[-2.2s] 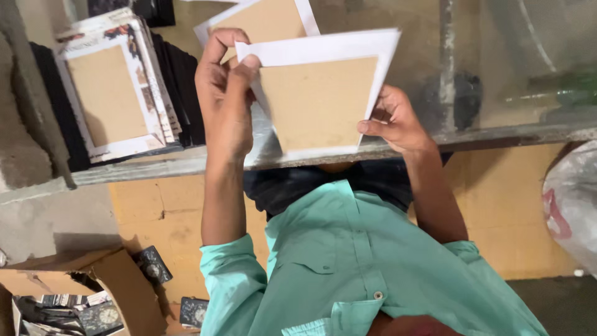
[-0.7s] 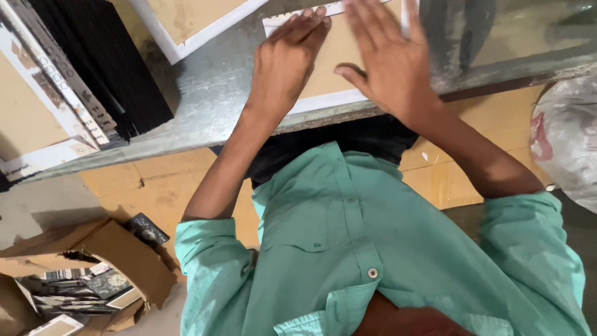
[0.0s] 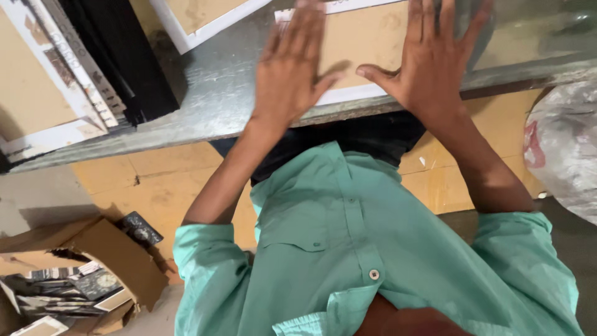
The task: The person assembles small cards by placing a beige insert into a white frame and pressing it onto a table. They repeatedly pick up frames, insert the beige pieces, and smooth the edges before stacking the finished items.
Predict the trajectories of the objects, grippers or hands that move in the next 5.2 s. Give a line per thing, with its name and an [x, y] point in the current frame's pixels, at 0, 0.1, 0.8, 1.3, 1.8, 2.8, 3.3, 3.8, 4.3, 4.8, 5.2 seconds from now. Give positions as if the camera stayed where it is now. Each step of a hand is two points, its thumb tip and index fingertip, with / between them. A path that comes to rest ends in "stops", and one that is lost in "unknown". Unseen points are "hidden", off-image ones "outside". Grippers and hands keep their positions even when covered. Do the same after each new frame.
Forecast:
beige card with white printed paper border: [359, 47] [356, 50] [340, 60] [347, 66] [342, 82] [338, 69] [352, 52] [340, 58] [346, 74] [382, 51] [385, 63]
left hand: [350, 72]/[320, 10] [333, 72]/[299, 17] [329, 16]/[305, 19] [325, 39]/[318, 33] [305, 122]/[293, 71] [314, 51]/[319, 38] [324, 58]/[338, 32] [355, 77]/[335, 21] [346, 56]/[332, 24] [355, 54]/[351, 54] [354, 15]/[365, 15]
right hand: [357, 75]/outside [356, 77]/outside [316, 93]/[413, 17] [362, 97]/[436, 63] [430, 79]/[388, 66] [371, 45]/[364, 37] [369, 51]/[370, 20] [355, 87]/[403, 4] [339, 122]/[381, 35] [393, 72]/[441, 17] [433, 5]/[427, 6]

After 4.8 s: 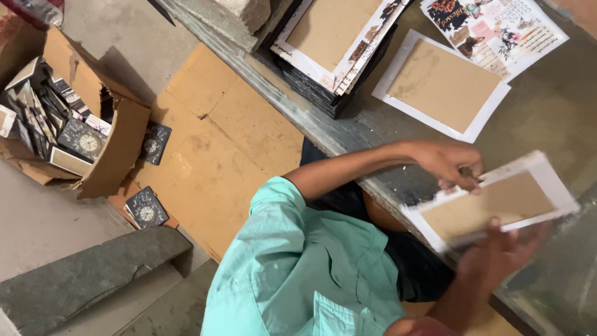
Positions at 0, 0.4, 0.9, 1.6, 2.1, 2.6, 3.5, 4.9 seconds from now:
beige card with white printed paper border: [490, 205] [469, 213] [462, 210] [457, 208] [443, 224] [448, 218] [433, 212] [486, 178]
left hand: [483, 192]/[467, 188] [489, 173]/[482, 178] [495, 163]/[490, 172] [491, 166]/[489, 171] [465, 202]/[492, 179] [471, 192]/[488, 185] [548, 178]/[596, 176] [483, 163]/[487, 136]
right hand: [485, 222]/[536, 223] [527, 213]/[521, 209] [536, 207]/[528, 212] [512, 212]/[515, 204] [501, 208]/[507, 212] [459, 210]/[482, 185] [451, 207]/[544, 219] [492, 194]/[532, 203]

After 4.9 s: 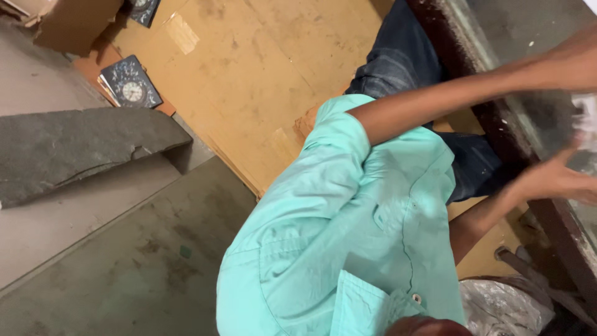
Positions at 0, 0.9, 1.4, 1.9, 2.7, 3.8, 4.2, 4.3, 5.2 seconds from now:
beige card with white printed paper border: [586, 121] [545, 169] [529, 178] [555, 179] [564, 170] [563, 174] [561, 172] [560, 173] [563, 179]
left hand: outside outside/[594, 143] outside/[591, 151] outside outside outside outside outside outside
right hand: [586, 143]/outside outside outside/[591, 193] outside outside outside outside outside outside

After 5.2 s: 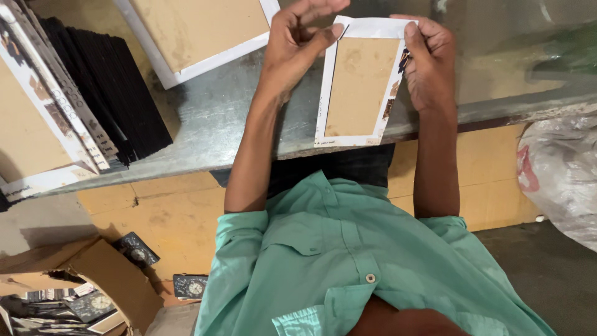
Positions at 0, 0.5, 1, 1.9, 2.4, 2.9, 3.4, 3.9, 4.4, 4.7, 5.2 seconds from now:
beige card with white printed paper border: [361, 84] [361, 87] [343, 112] [354, 83] [351, 90] [346, 98] [345, 93] [4, 143] [2, 106] stops
beige card with white printed paper border: [198, 24] [198, 24] [198, 24] [198, 24] [198, 24] [198, 24] [198, 24] [198, 24] [196, 17] [277, 64] [311, 60]
left hand: [339, 31]/[343, 13] [338, 38]/[343, 40] [329, 80]/[339, 48] unknown
right hand: [409, 25]/[394, 21] [404, 30]/[389, 26] [386, 72]/[385, 64] [358, 91]/[371, 56] [361, 94]/[434, 42] [356, 90]/[432, 35] [342, 117]/[421, 56] [270, 23]/outside [222, 2]/outside [308, 74]/[293, 36] [338, 35]/[334, 16]

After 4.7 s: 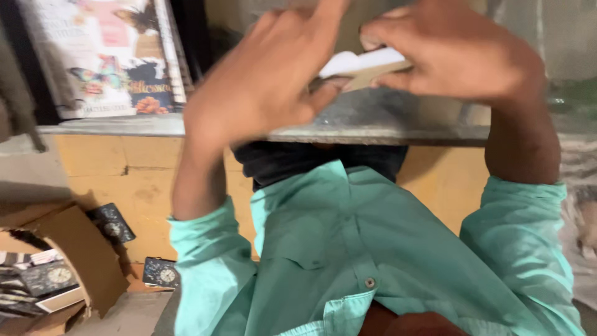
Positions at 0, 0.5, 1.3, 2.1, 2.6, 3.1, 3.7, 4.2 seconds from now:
beige card with white printed paper border: [364, 69] [367, 74] [360, 68] [358, 80] [357, 69] [372, 68] [368, 81] [380, 89]
left hand: [327, 92]/[342, 27] [339, 56]/[365, 28] [357, 27]/outside [331, 73]/[360, 45] [340, 63]/[363, 40] [374, 34]/[362, 11] [375, 52]/[366, 62] [368, 34]/[381, 42]
right hand: [385, 85]/[382, 48] [403, 57]/[405, 39] [347, 93]/[424, 23] [410, 80]/[413, 50] [370, 80]/[388, 37] [360, 107]/[427, 38] [401, 95]/[491, 52] [442, 42]/[431, 60]

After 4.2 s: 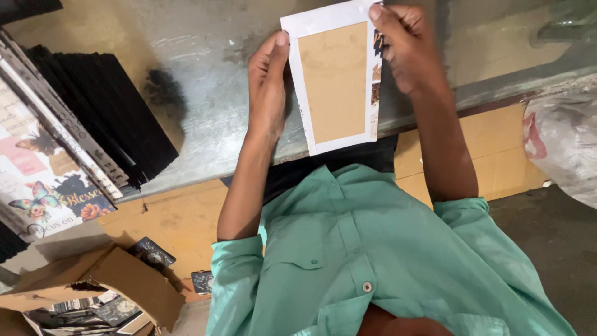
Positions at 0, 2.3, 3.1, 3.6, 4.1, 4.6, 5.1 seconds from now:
beige card with white printed paper border: [334, 79] [313, 97] [335, 96] [315, 95] [303, 113] [316, 90] [331, 114]
left hand: [285, 42]/[307, 41] [324, 20]/[314, 24] [288, 80]/[312, 83] [277, 64]/[286, 60] [290, 93]/[275, 51] unknown
right hand: [376, 14]/[371, 36] [312, 127]/[373, 46] [386, 51]/[366, 61] [359, 53]/[355, 48] [317, 59]/[312, 52] [321, 86]/[314, 48] [331, 110]/[386, 44]

